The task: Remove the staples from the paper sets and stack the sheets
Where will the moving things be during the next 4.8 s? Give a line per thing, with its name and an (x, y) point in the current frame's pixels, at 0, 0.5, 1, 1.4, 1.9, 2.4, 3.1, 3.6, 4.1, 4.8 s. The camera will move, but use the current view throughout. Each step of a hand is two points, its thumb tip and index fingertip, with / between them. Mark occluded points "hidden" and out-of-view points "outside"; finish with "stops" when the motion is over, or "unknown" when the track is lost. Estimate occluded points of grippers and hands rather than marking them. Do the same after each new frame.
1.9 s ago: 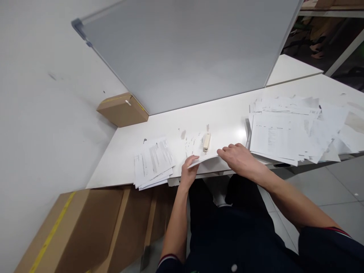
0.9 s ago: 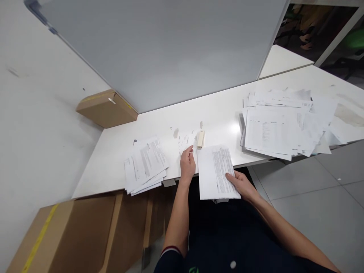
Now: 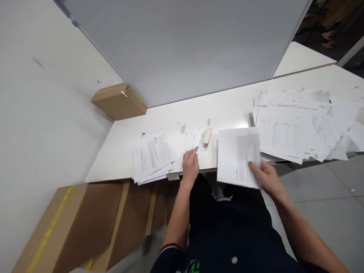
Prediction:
printed paper set: (239, 157) (288, 133) stops
printed paper sheet: (158, 152) (158, 150) (171, 143) (206, 158) (210, 158) (215, 159) hidden hidden hidden hidden
paper sheet with faint table: hidden hidden (152, 154) (152, 154) (153, 151) (195, 151) (201, 160) (204, 151) (201, 150) (211, 154)
left hand: (194, 156)/(196, 147) (172, 161)/(168, 157) (174, 165)/(176, 163) (192, 171)/(192, 168) (164, 159)/(166, 160) (200, 172)/(202, 172) (186, 157)/(185, 153) (191, 152)/(192, 147) (186, 153)/(183, 148) (197, 159)/(199, 157)
right hand: (250, 162)/(247, 159) (313, 134)/(331, 124) (222, 161)/(218, 159) (212, 163)/(208, 161) (217, 165)/(213, 159) (217, 162)/(211, 161) (216, 165)/(211, 160) (217, 152)/(212, 148) (221, 151)/(215, 149) (238, 154)/(230, 156)

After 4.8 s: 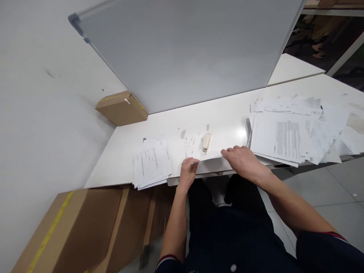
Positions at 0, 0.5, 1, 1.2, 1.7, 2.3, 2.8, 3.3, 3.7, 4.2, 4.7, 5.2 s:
paper sheet with faint table: (210, 158) (223, 175) (225, 171) (225, 170) (232, 167) (284, 136) stops
printed paper sheet: (153, 162) (153, 162) (153, 162) (153, 162) (153, 162) (153, 162) (154, 159) (153, 160) (192, 166) (198, 168) (198, 169) hidden
paper sheet with dense text: hidden hidden hidden hidden hidden hidden hidden hidden (152, 161) (152, 159) (158, 159) (200, 167)
left hand: (197, 163)/(199, 161) (195, 154)/(195, 147) (199, 155)/(206, 146) (198, 156)/(205, 147) (197, 155)/(202, 146) (183, 174)/(184, 167) (163, 171)/(159, 168) (158, 172)/(159, 170) (205, 188)/(206, 188) (163, 170)/(159, 170) (168, 175)/(169, 176) (202, 188)/(201, 183)
right hand: (236, 158)/(229, 160) (231, 172)/(227, 176) (231, 172)/(226, 172) (231, 171)/(227, 171) (242, 167)/(238, 165) (307, 134)/(318, 126) (221, 166)/(217, 161) (212, 172)/(209, 170) (202, 172)/(200, 176) (209, 175)/(204, 175) (208, 175)/(203, 174) (209, 176)/(205, 172)

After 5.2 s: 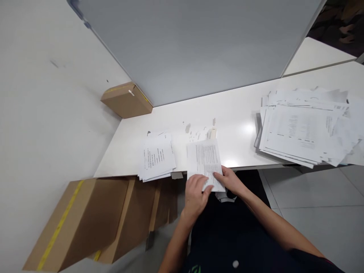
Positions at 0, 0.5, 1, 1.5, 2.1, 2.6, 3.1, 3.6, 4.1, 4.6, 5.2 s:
paper sheet with dense text: (205, 163) (201, 155) (211, 144) (214, 155) (222, 157) (231, 169) (231, 168) (260, 150) (298, 135) stops
left hand: (206, 184)/(206, 179) (187, 162)/(187, 157) (199, 153)/(197, 148) (198, 157)/(186, 146) (193, 152)/(191, 146) (202, 150)/(205, 141) (203, 152)/(211, 143) (198, 158)/(199, 150) (173, 165)/(165, 160) (163, 165)/(166, 169) (164, 163)/(165, 165)
right hand: (214, 172)/(210, 168) (218, 165)/(212, 159) (223, 155)/(219, 147) (246, 151)/(236, 154) (241, 163)/(241, 169) (239, 175)/(233, 175) (238, 174)/(233, 173) (270, 159)/(267, 154) (302, 146)/(300, 134) (227, 165)/(226, 156) (216, 173)/(212, 165)

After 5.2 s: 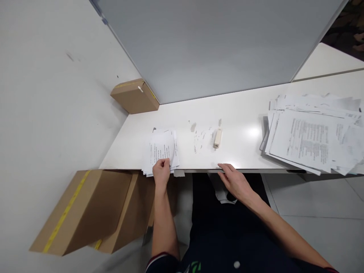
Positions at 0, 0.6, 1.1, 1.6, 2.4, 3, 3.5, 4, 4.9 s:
paper sheet with bold text: (161, 150) (190, 157) (211, 164) (213, 165) hidden hidden hidden hidden hidden
paper sheet with bold text: hidden (164, 149) (164, 149) (164, 149) (207, 161) (209, 156) (220, 147) (221, 153) (233, 175)
left hand: (168, 160)/(169, 162) (197, 172)/(196, 175) (179, 166)/(175, 162) (172, 162)/(173, 163) (221, 186)/(221, 186) (190, 157)/(190, 152) (202, 150)/(202, 150) (205, 158)/(201, 148) (206, 151)/(206, 145)
right hand: (221, 172)/(217, 164) (206, 166)/(201, 171) (221, 170)/(219, 171) (223, 171)/(220, 170) (221, 168)/(217, 170) (227, 165)/(222, 159) (231, 157)/(227, 150) (256, 151)/(244, 153) (242, 178)/(238, 178)

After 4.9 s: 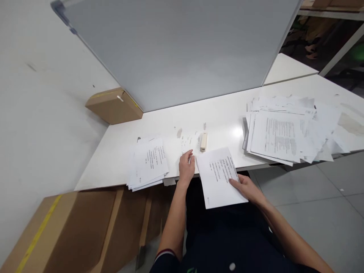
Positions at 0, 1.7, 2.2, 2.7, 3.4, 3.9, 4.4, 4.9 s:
paper sheet with bold text: (221, 177) (280, 135) stops
paper sheet with bold text: (151, 161) (151, 161) (149, 161) (150, 159) (148, 159) (191, 168) (207, 170) (205, 169)
paper sheet with bold text: hidden hidden hidden hidden hidden (146, 163) (147, 161) (161, 156)
left hand: (193, 157)/(193, 150) (178, 173)/(177, 167) (160, 172)/(162, 171) (158, 169)/(158, 169) (146, 169)/(139, 171) (207, 197)/(213, 191) (168, 171)/(167, 164) (172, 175)/(171, 170)
right hand: (229, 179)/(226, 179) (305, 147)/(318, 128) (222, 170)/(220, 165) (219, 172)/(217, 169) (215, 175)/(211, 172) (202, 174)/(198, 174) (217, 173)/(212, 169) (214, 171)/(209, 170)

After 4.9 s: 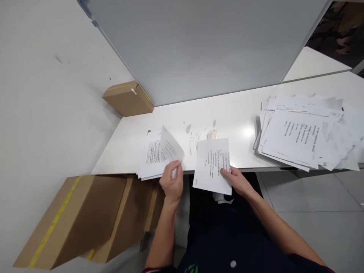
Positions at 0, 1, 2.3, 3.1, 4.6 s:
paper sheet with bold text: (171, 148) (210, 155) (215, 154) (228, 177) (280, 142)
left hand: (179, 167)/(179, 163) (190, 156)/(193, 153) (202, 159)/(199, 150) (200, 150)/(200, 145) (201, 153)/(204, 143)
right hand: (222, 168)/(216, 167) (224, 165)/(219, 159) (245, 149)/(237, 152) (234, 178)/(229, 177) (287, 153)/(285, 150)

